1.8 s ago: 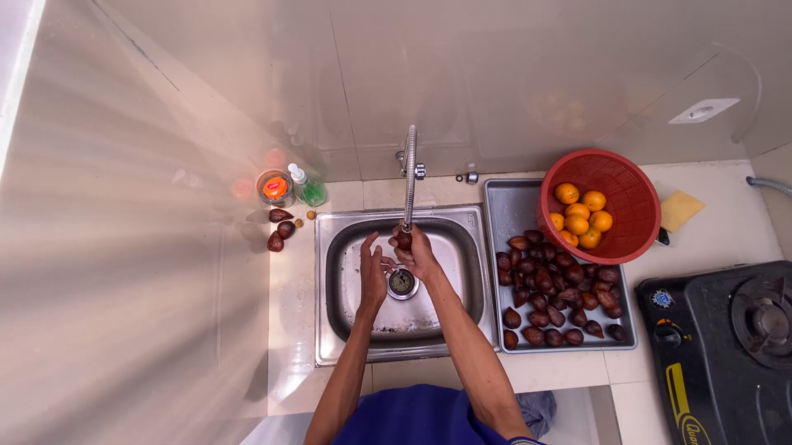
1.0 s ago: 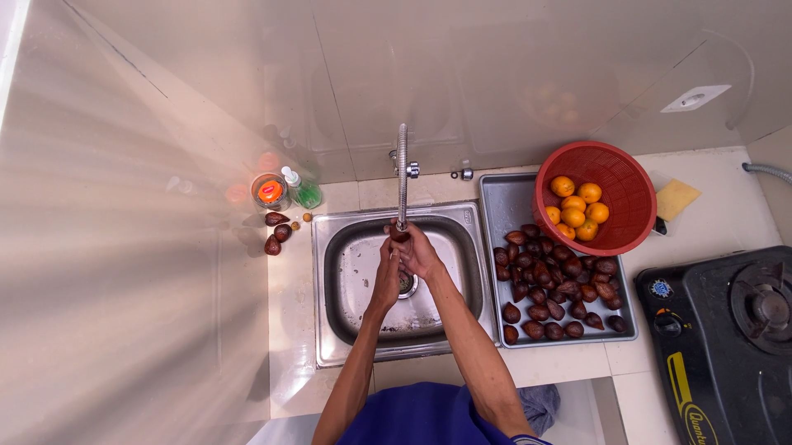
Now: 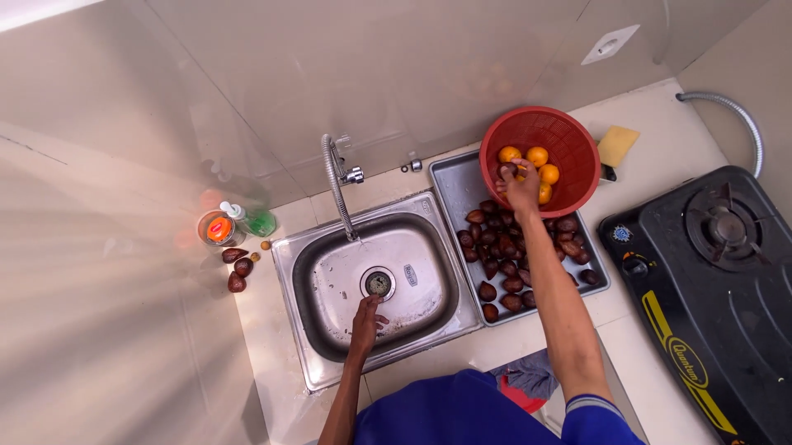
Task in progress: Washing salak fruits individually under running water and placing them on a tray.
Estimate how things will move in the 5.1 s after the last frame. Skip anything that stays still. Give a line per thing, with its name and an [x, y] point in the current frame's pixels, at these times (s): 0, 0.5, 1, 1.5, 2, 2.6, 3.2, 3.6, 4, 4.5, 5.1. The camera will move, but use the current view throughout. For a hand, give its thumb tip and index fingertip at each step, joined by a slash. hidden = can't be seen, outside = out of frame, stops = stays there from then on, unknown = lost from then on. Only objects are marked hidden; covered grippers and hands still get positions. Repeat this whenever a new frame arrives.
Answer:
dark brown salak fruit: [486, 290] [486, 290] [484, 288] [437, 250] [351, 242] [348, 248] [350, 249] [340, 248] [344, 248] [350, 244] [352, 247]
left hand: [374, 299]/[377, 296] [371, 298]/[375, 296] [374, 300]/[377, 297] [351, 301]/[358, 297] [347, 297]/[355, 291] [354, 256]/[349, 250] [338, 251]/[353, 249] [329, 249]/[345, 244] [332, 244]/[353, 250] [340, 238]/[356, 255] [341, 265]/[361, 272]
right hand: [504, 165]/[512, 159] [521, 187]/[521, 178] [478, 284]/[478, 277] [446, 241]/[442, 233] [345, 233]/[343, 229] [344, 235]/[339, 235] [352, 235]/[341, 233] [340, 240]/[333, 234] [347, 237]/[336, 230] [350, 231]/[340, 240] [348, 228]/[342, 242]

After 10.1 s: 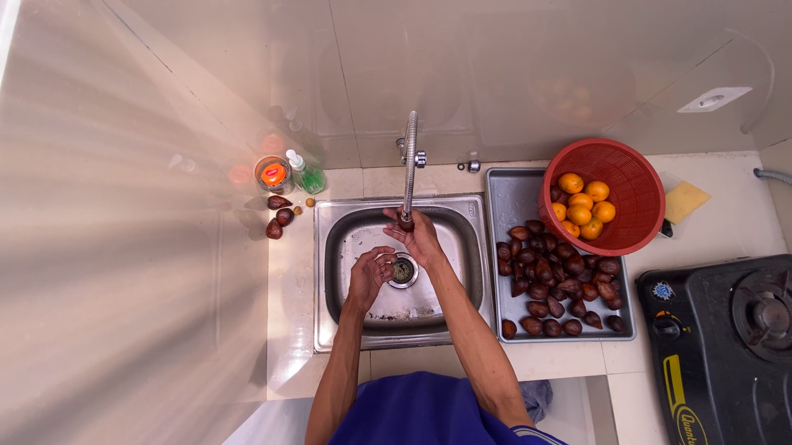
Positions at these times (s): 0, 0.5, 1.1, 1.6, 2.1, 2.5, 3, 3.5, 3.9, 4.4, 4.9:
right hand: [406, 209]/[399, 209] [395, 213]/[393, 201] [397, 212]/[386, 215] [402, 213]/[390, 218] [404, 211]/[386, 212] [404, 211]/[391, 212] [411, 205]/[393, 208] [412, 209]/[398, 215] [403, 212]/[390, 214] [400, 209]/[390, 208] [391, 219]/[389, 210]

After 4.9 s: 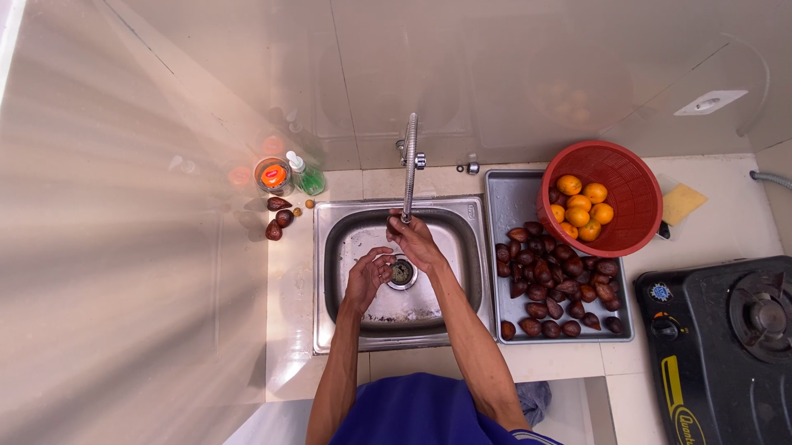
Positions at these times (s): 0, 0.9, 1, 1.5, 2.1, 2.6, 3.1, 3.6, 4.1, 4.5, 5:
dark brown salak fruit: [396, 225] [408, 230] [409, 230] [402, 230] [404, 231] [433, 272] [555, 212] [558, 206] [560, 198] stops
left hand: [374, 251]/[390, 249] [373, 253]/[388, 249] [373, 253]/[388, 250] [374, 252]/[389, 250] [381, 253]/[392, 253] [395, 280]/[383, 268] [404, 303]/[404, 298] [402, 299]/[401, 296] [408, 299]/[407, 296] [399, 298]/[400, 294] [386, 301]/[386, 296]
right hand: [391, 220]/[389, 211] [404, 213]/[396, 223] [408, 213]/[400, 222] [399, 212]/[393, 214] [403, 213]/[392, 225] [431, 264]/[432, 259] [563, 206]/[566, 207] [563, 201]/[574, 206] [520, 250]/[521, 244] [496, 247]/[508, 240] [498, 249]/[510, 246]

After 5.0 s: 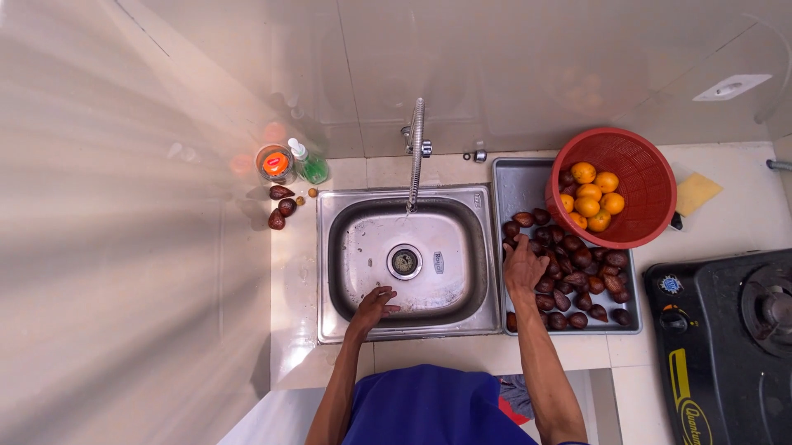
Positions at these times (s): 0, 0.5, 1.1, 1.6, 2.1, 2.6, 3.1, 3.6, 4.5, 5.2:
dark brown salak fruit: [510, 245] [420, 216] [410, 220] [409, 223] [408, 219] [398, 215] [401, 217] [400, 219] [403, 217] [413, 221]
left hand: [390, 292]/[391, 288] [391, 280]/[392, 274] [392, 282]/[393, 276] [394, 272]/[395, 265] [402, 236]/[403, 231] [406, 229]/[386, 202] [406, 223]/[409, 222] [401, 227]/[408, 226] [403, 225]/[403, 228] [416, 232]/[411, 220]
right hand: [505, 242]/[517, 238] [416, 219]/[426, 205] [406, 207]/[401, 202] [409, 208]/[401, 212] [414, 204]/[400, 201] [403, 203]/[397, 199] [405, 208]/[400, 195] [401, 213]/[399, 198] [404, 208]/[399, 198] [411, 204]/[405, 208]

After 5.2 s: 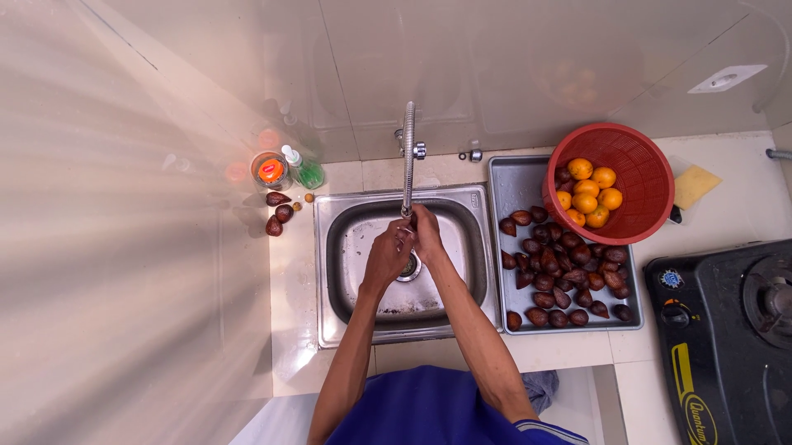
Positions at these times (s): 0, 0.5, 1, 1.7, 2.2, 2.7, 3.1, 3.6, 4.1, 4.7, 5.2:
left hand: [413, 236]/[408, 223] [385, 234]/[378, 223] [386, 236]/[384, 228] [384, 237]/[384, 229] [385, 238]/[385, 231] [386, 239]/[387, 232] [384, 239]/[386, 232] [386, 240]/[388, 232] [387, 232]/[383, 223] [407, 219]/[404, 202] [415, 212]/[416, 204]
right hand: [408, 207]/[402, 211] [400, 204]/[386, 208] [405, 204]/[394, 199] [403, 205]/[397, 216] [404, 207]/[395, 201] [398, 207]/[391, 205] [401, 207]/[392, 209] [400, 205]/[387, 201] [404, 204]/[391, 202] [404, 205]/[398, 203] [412, 210]/[413, 193]

